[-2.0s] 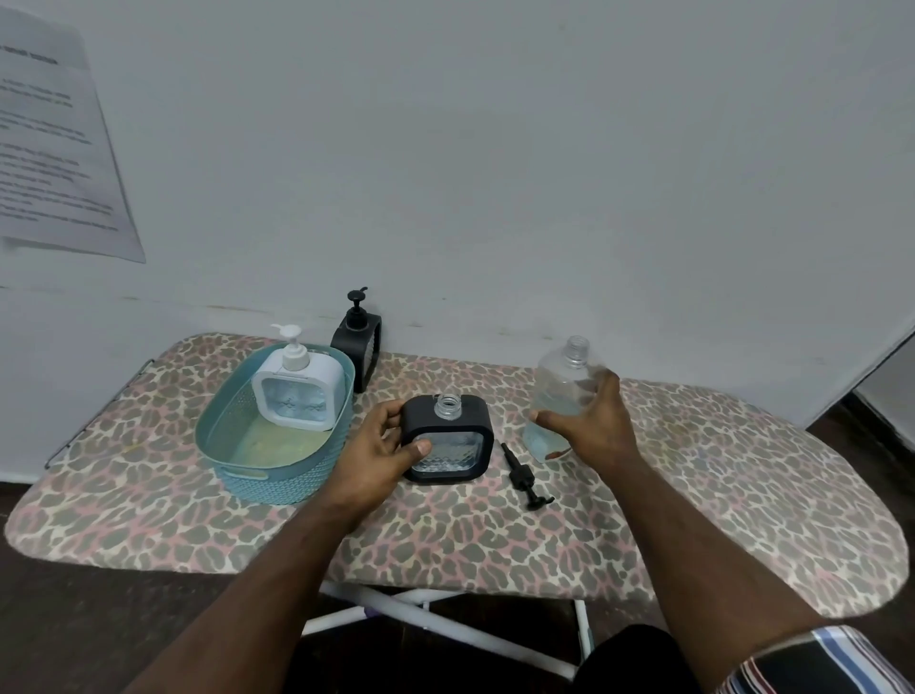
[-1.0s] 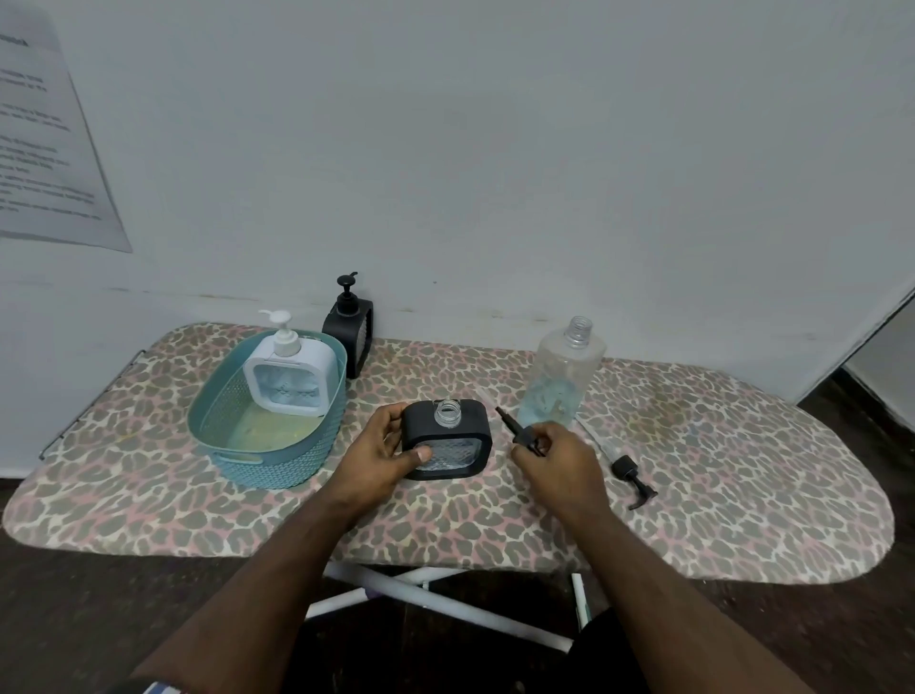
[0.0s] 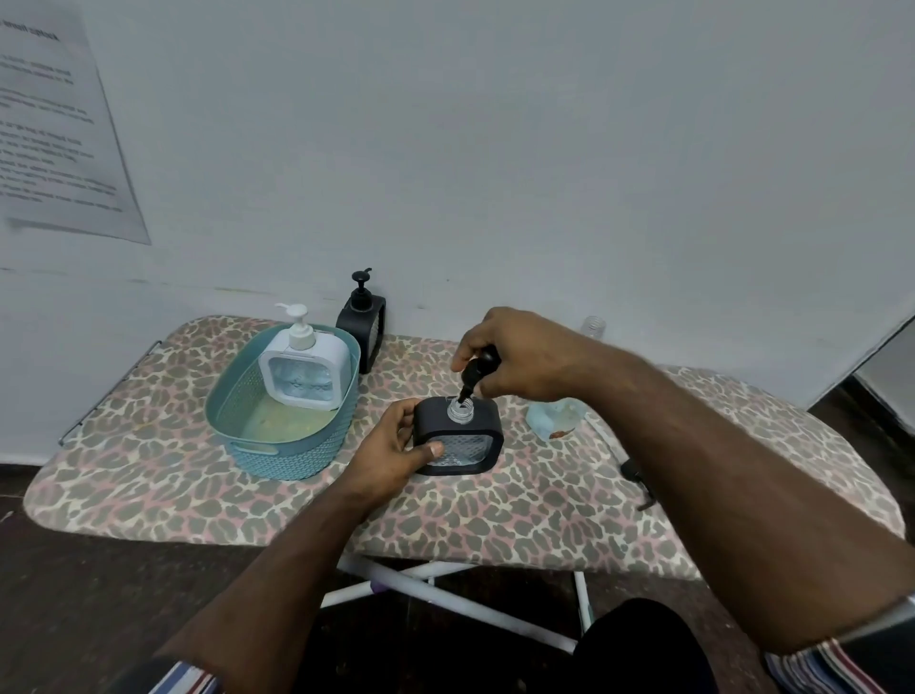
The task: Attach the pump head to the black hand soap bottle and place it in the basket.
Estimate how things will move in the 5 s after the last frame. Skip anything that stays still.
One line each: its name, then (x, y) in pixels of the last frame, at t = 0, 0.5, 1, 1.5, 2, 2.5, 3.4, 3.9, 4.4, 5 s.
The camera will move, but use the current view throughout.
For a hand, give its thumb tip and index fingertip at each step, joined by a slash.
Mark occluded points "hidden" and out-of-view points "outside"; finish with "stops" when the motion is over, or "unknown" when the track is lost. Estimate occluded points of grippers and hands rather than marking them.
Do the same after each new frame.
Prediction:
black square soap bottle: (459, 436) (457, 435) (457, 438) (456, 437) (456, 439) (456, 437) (462, 375) (451, 376) (417, 368) (289, 344)
black pump head: (478, 369) (467, 388) (467, 388) (464, 390) (465, 388) (462, 384) (476, 288) (468, 284) (433, 286) (306, 276)
left hand: (440, 450)/(431, 408) (444, 447)/(429, 409) (447, 447)/(433, 409) (446, 448)/(432, 408) (443, 451)/(431, 410) (440, 444)/(430, 403) (434, 332)/(448, 334) (423, 331)/(439, 331) (385, 326)/(403, 325) (218, 336)/(224, 324)
right hand: (477, 388)/(453, 361) (471, 410)/(453, 321) (438, 413)/(463, 331) (448, 417)/(480, 328) (439, 416)/(471, 329) (449, 409)/(474, 327) (457, 303)/(487, 264) (443, 299)/(475, 267) (421, 331)/(454, 264) (292, 330)/(322, 255)

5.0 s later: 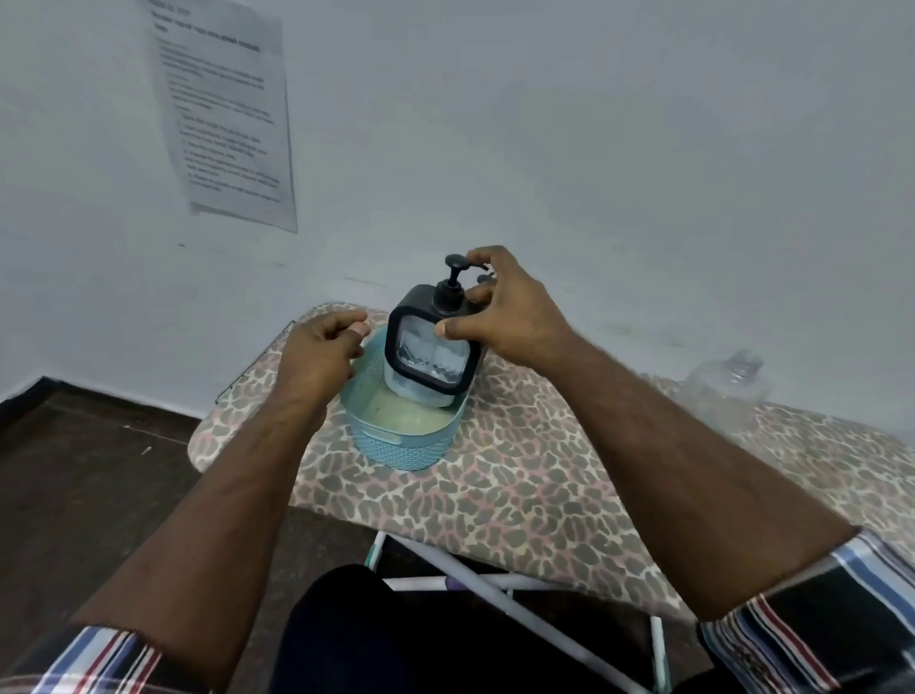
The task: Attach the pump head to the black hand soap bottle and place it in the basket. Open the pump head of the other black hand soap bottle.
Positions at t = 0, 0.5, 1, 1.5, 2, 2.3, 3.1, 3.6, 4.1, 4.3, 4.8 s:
black square soap bottle: (433, 343) (417, 374) (415, 386) stops
black pump head: (453, 279) (426, 322) (422, 336) (414, 347) stops
black square soap bottle: (480, 324) (480, 324) (480, 324) (480, 324) (480, 324) (480, 324) (525, 326) (595, 440) (596, 471) stops
black pump head: (486, 278) (486, 278) (486, 278) (486, 278) (486, 278) (486, 278) (534, 294) (613, 387) (612, 418) (609, 423) (604, 427)
left hand: (362, 327)/(366, 315) (394, 372)/(390, 327) (384, 374)/(388, 348) (378, 374)/(378, 352) (398, 350)/(409, 355) (503, 367)/(501, 353) (536, 321)/(507, 316) (571, 438)/(589, 391) (578, 470)/(584, 426) stops
right hand: (437, 330)/(468, 259) (416, 365)/(438, 298) (411, 379)/(435, 319) (422, 391)/(441, 331) (491, 367)/(481, 345) (531, 394)/(530, 356) (579, 398)/(584, 359) (593, 408)/(603, 381) (589, 441)/(593, 404) (602, 450)/(582, 404) (601, 446)/(580, 412)

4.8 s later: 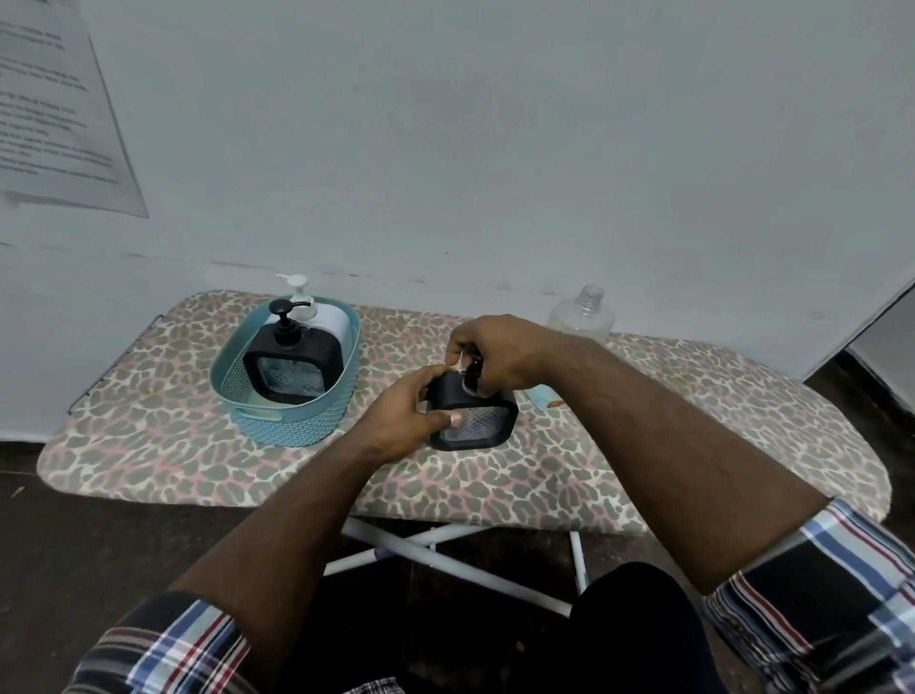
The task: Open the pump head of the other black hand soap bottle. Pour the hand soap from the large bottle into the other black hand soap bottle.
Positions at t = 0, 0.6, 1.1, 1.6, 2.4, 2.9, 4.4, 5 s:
black square soap bottle: (472, 412) (473, 411) (473, 410) (474, 410) (459, 390) (461, 393) (475, 362) (472, 349)
black pump head: (473, 369) (472, 360) (491, 320) (538, 344) (517, 420) stops
large clear plastic bottle: (578, 325) (578, 325) (578, 325) (578, 325) (578, 325) (578, 325) (563, 304) (566, 290)
left hand: (461, 416)/(459, 371) (456, 415)/(458, 374) (454, 418)/(457, 374) (453, 417)/(458, 372) (441, 397)/(434, 360) (444, 401)/(437, 362) (458, 362)/(451, 318) (448, 349)/(443, 306)
right hand: (474, 387)/(455, 360) (471, 383)/(457, 342) (477, 336)/(478, 315) (534, 340)/(539, 337) (513, 423)/(530, 417) (548, 396)/(579, 394) (543, 342)/(579, 254) (557, 327)/(558, 242)

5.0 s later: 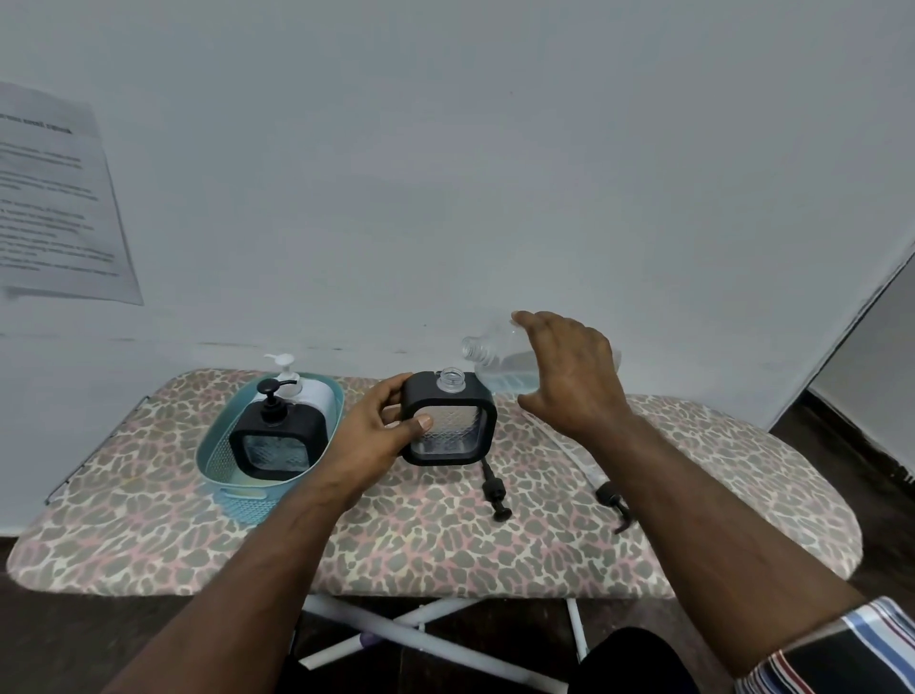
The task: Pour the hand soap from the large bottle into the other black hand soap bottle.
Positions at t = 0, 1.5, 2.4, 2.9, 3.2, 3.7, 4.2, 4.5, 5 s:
large clear plastic bottle: (532, 359) (527, 340) (525, 337) stops
right hand: (527, 393)/(522, 318) (534, 388)/(511, 312) (536, 387)/(510, 313) stops

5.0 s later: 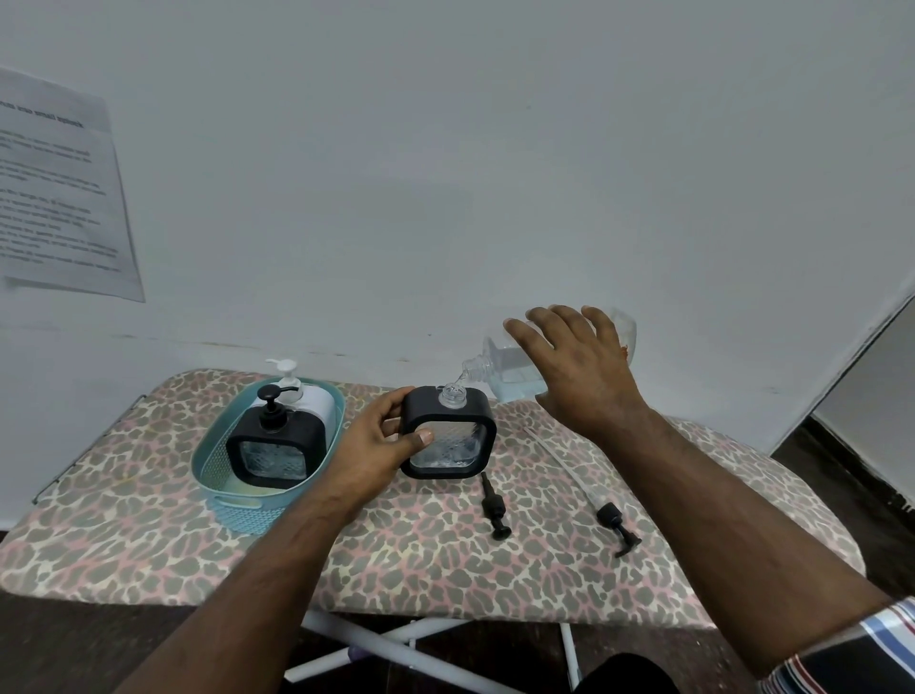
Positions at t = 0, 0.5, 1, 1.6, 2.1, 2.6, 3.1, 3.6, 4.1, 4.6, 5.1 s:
right hand: (548, 400)/(520, 324) (548, 399)/(520, 323) (553, 396)/(521, 322) (556, 392)/(522, 320) stops

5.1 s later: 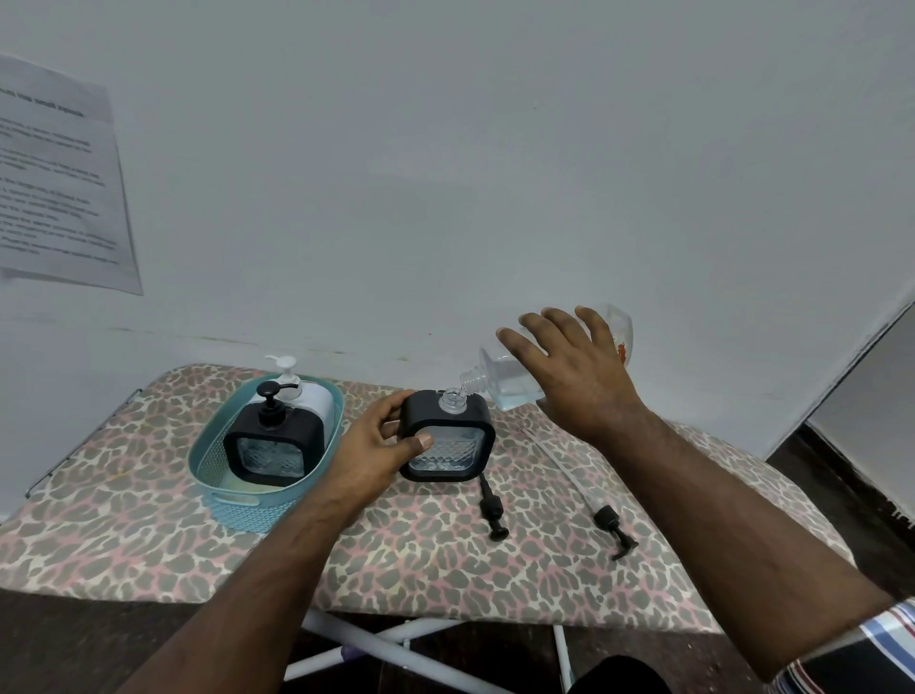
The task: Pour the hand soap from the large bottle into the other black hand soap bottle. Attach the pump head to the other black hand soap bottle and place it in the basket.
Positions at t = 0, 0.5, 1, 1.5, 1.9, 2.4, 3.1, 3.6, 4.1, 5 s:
black square soap bottle: (446, 436) (446, 436) (447, 435) (433, 470) (435, 485) (437, 493) stops
black pump head: (490, 508) (490, 508) (490, 508) (490, 508) (490, 508) (494, 508) (515, 459) (513, 438) (489, 415) (454, 446)
large clear plastic bottle: (540, 361) (540, 360) (529, 377) (534, 426) (538, 426) (545, 420) stops
left hand: (431, 438)/(420, 393) (431, 437)/(420, 394) (429, 436)/(419, 392) (413, 477)/(407, 439) (413, 492)/(411, 452) (417, 506)/(414, 460) (429, 489)/(404, 431) (426, 481)/(412, 422) (423, 494)/(414, 443) (421, 494)/(421, 450)
right hand: (558, 388)/(515, 331) (556, 386)/(512, 330) (521, 416)/(519, 335) (504, 441)/(559, 398) (514, 457)/(574, 417) (482, 499)/(495, 479) (519, 450)/(507, 446) (517, 400)/(505, 412) (482, 428)/(490, 409) (450, 470)/(441, 432)

